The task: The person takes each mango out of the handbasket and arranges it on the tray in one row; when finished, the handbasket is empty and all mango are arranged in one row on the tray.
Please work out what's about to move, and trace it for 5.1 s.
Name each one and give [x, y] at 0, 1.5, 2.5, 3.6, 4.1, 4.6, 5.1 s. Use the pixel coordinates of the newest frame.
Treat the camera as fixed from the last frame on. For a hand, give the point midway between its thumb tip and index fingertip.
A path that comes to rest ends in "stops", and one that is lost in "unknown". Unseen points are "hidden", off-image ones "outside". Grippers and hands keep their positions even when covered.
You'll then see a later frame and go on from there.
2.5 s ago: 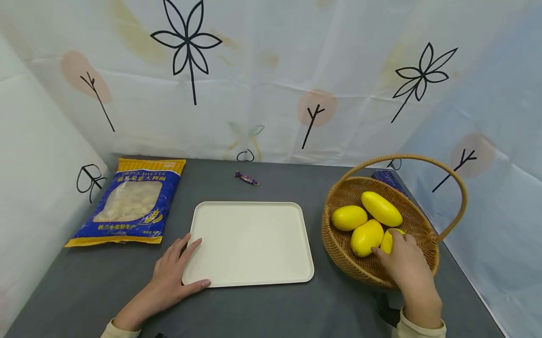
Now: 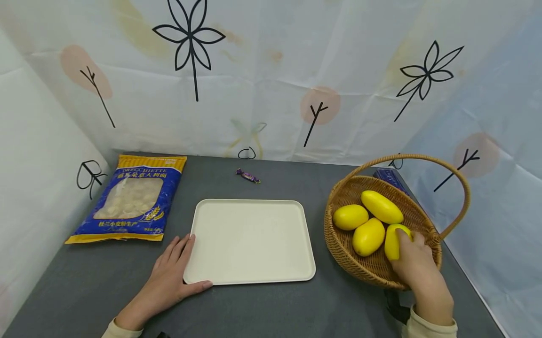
yellow mango: [396, 243] [357, 215] [297, 227] [292, 228] [292, 225] [293, 225] [297, 226]
right hand: [395, 244] [356, 225] [296, 235] [292, 231] [294, 230] [293, 230] [299, 233]

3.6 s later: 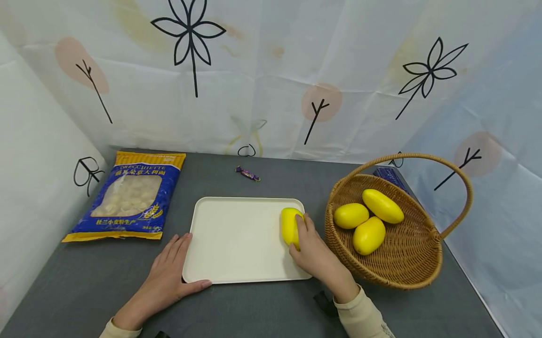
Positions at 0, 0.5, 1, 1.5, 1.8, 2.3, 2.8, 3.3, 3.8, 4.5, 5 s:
right hand: [293, 230] [295, 229] [294, 229] [300, 232] [331, 225] [381, 197] [387, 202] stops

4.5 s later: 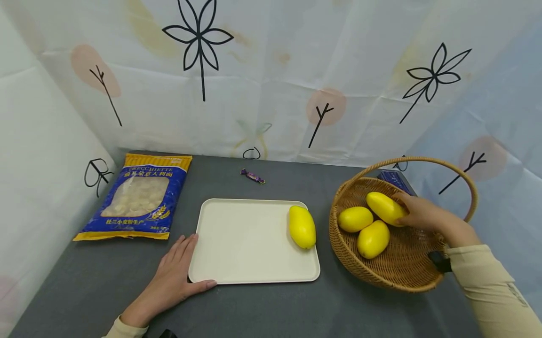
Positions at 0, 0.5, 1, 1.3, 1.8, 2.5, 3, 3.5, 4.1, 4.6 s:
yellow mango: [387, 208] [385, 207] [383, 205] [379, 206] [367, 209] [334, 211] [303, 222] [286, 220] [278, 224] [275, 230]
right hand: [393, 209] [392, 207] [391, 209] [388, 211] [378, 217] [343, 217] [303, 230] [281, 224] [271, 231] [276, 241]

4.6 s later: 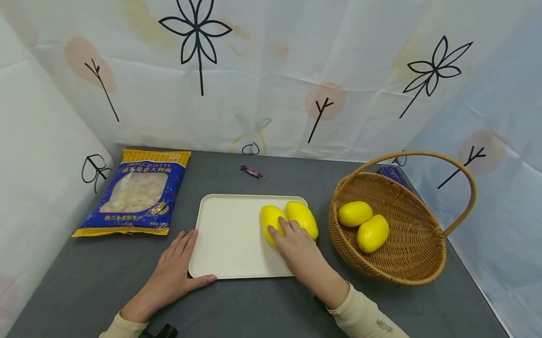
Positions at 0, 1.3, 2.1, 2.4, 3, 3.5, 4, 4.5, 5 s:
right hand: [275, 237] [276, 236] [368, 211] [387, 216] [377, 221] [372, 225] stops

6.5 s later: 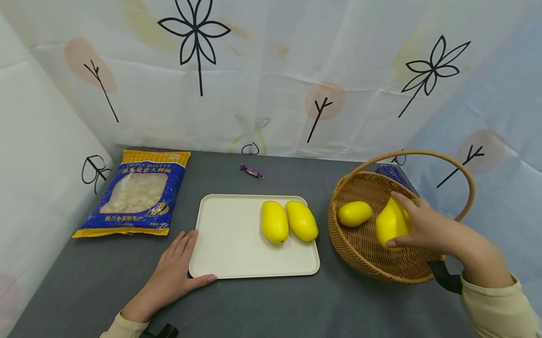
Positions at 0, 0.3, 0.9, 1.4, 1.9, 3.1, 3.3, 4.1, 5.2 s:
yellow mango: [393, 223] [377, 218] [302, 209] [259, 212] [246, 218] [247, 227] stops
right hand: [388, 218] [372, 213] [299, 207] [254, 211] [239, 217] [240, 224] [240, 223] [240, 219] [344, 214]

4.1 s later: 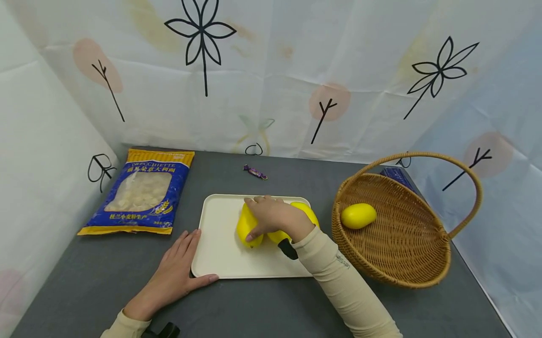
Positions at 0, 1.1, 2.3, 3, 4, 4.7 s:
yellow mango: [358, 216] [358, 216] [353, 215] [355, 215] [349, 212] [303, 216]
right hand: [243, 220] [348, 216] [348, 219] [352, 216] [346, 206] [309, 212]

